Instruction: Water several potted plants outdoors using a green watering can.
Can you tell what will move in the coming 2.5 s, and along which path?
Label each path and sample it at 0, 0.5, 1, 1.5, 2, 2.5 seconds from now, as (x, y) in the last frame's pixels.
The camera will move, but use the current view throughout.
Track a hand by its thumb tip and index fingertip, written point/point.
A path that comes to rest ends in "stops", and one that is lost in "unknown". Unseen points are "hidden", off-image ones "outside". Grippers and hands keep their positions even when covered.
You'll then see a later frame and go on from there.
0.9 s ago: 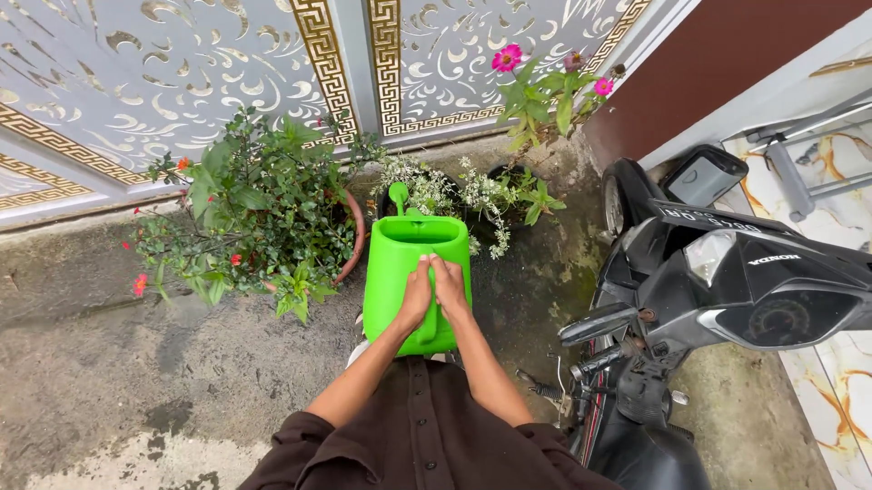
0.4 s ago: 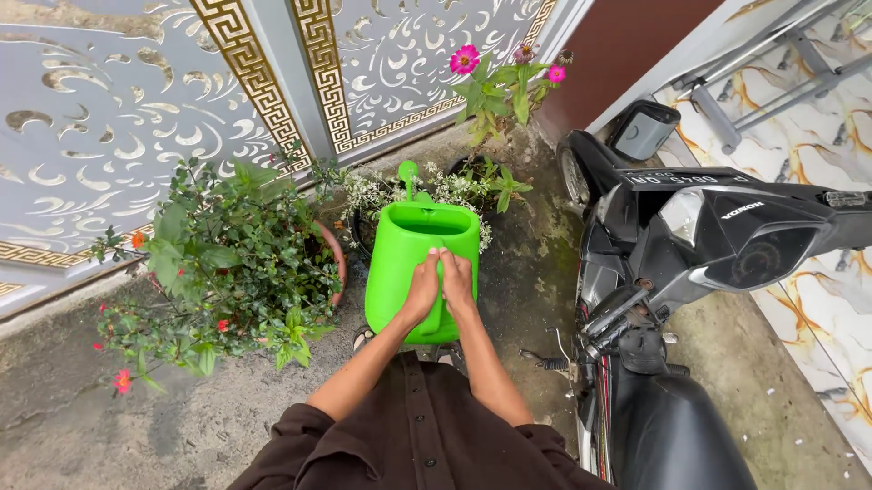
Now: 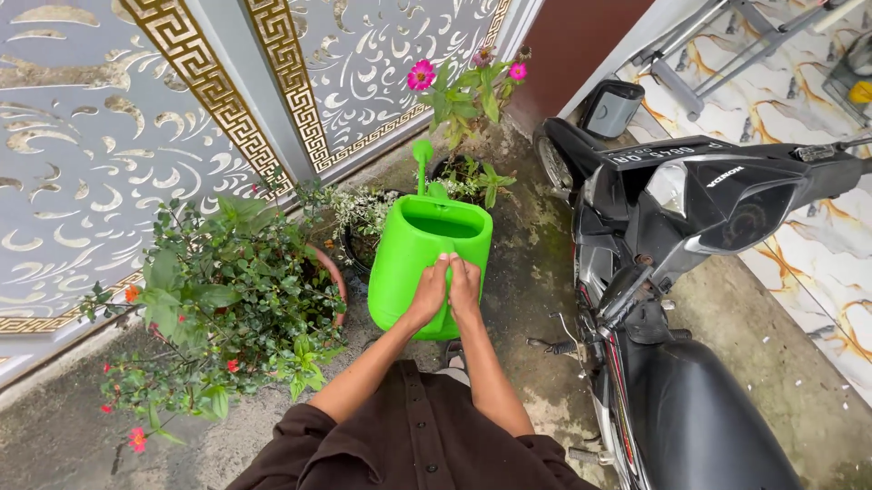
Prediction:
green watering can: (428, 261) (427, 284) (427, 300) (434, 364) (433, 425) outside
left hand: (442, 255)/(451, 271) (429, 265)/(447, 283) (432, 281)/(453, 293) (433, 351)/(452, 346) (425, 423)/(440, 404) outside
right hand: (455, 253)/(447, 272) (441, 263)/(436, 282) (443, 275)/(441, 291) (440, 338)/(443, 351) (430, 402)/(439, 417) outside

